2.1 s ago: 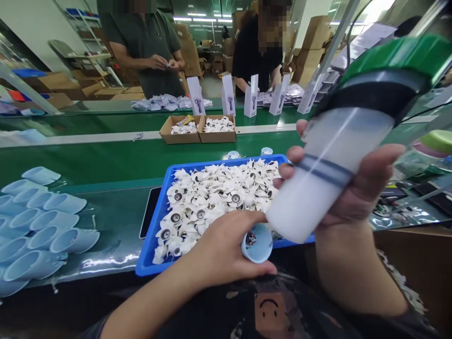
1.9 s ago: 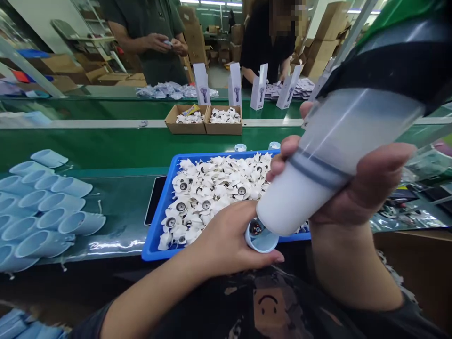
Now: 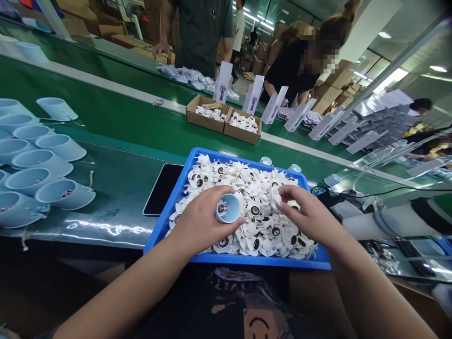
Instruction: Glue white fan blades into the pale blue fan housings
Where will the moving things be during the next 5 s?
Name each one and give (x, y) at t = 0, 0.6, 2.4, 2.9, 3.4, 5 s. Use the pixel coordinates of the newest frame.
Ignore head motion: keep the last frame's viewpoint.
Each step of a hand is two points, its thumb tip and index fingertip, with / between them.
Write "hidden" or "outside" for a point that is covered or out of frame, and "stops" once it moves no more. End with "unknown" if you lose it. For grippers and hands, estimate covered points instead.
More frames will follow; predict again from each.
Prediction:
glue dispenser with green cap: (399, 219) (399, 219) (399, 219) (399, 219) outside (408, 211)
pale blue fan housing: (228, 208) (265, 226) (105, 116) stops
white fan blade: (278, 198) (277, 219) hidden hidden hidden hidden
pale blue fan housing: hidden hidden (64, 149) (58, 147) (248, 215) (217, 198)
left hand: (243, 217)/(235, 194) (251, 235)/(257, 206) (79, 154)/(65, 138) (100, 139)/(69, 132) (239, 236)/(255, 195) (233, 207)/(224, 188)
right hand: (278, 205)/(275, 201) (285, 224)/(274, 212) unknown

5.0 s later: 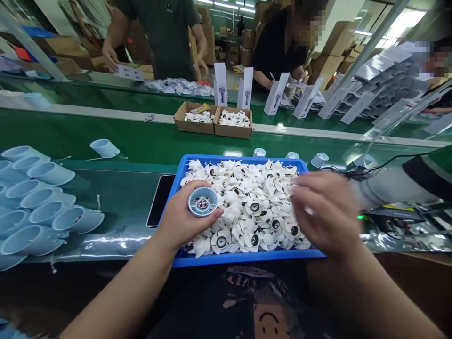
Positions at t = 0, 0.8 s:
pale blue fan housing: (203, 202) (216, 198)
left hand: (222, 209)/(211, 191) (222, 211)/(216, 182)
right hand: (292, 195)/(282, 186) (271, 185)/(261, 180)

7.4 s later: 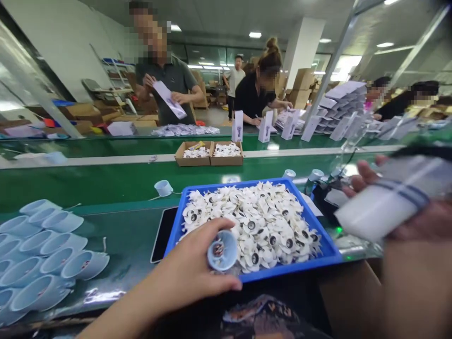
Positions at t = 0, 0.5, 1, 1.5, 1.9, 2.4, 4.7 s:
glue dispenser with green cap: (399, 193) (355, 176) (352, 179) (374, 191) (374, 191) (374, 191) (357, 188)
pale blue fan housing: (222, 250) (281, 263) (273, 279) (188, 262) (196, 251) (239, 251) hidden
left hand: (236, 281)/(233, 228) (301, 282)/(287, 248) (288, 305)/(275, 238) (206, 266)/(195, 238) (208, 259)/(198, 232) (247, 268)/(242, 230) (255, 283)/(259, 232)
right hand: outside/(376, 163) (396, 166)/(328, 157) (405, 163)/(336, 159) (296, 223)/(286, 212) (288, 221)/(279, 224) (273, 232)/(263, 223) (382, 189)/(330, 170)

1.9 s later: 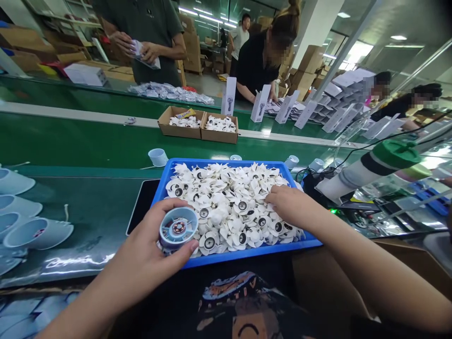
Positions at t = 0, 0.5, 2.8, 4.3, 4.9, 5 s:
glue dispenser with green cap: (367, 169) (367, 169) (359, 180) (367, 176) stops
pale blue fan housing: (179, 229) (228, 232) hidden hidden hidden hidden
pale blue fan housing: hidden hidden (242, 239) (193, 208) stops
left hand: (193, 238)/(182, 209) (234, 249)/(233, 210) (242, 264)/(252, 215) (210, 215)/(200, 196) (208, 218)/(201, 197) (209, 219)/(201, 198)
right hand: (278, 206)/(269, 207) (270, 216)/(257, 205) (394, 182)/(339, 157) (329, 206)/(424, 218) (281, 207)/(270, 198) (280, 206)/(270, 198)

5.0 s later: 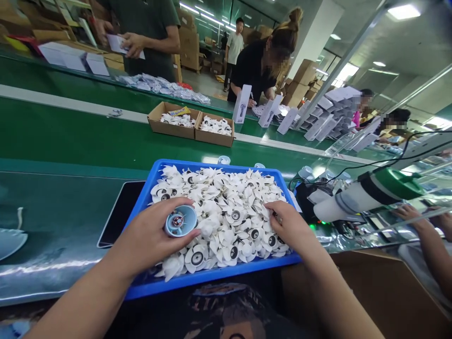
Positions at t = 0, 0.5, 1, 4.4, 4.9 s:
pale blue fan housing: (181, 221) (173, 213) (229, 245) hidden hidden
white fan blade: hidden (275, 217) (273, 240) hidden hidden
left hand: (199, 231)/(192, 206) (194, 218)/(183, 198) (232, 261)/(235, 223) unknown
right hand: (275, 216)/(264, 207) (283, 218)/(272, 208) (285, 245)/(270, 231) unknown

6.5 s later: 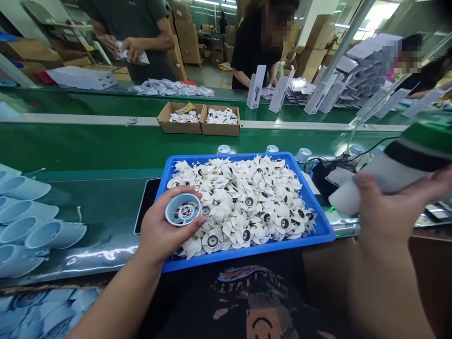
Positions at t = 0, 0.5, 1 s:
pale blue fan housing: (184, 211) (186, 213) (217, 217)
left hand: (205, 214)/(193, 192) (206, 219)/(196, 198) (217, 231)/(217, 195)

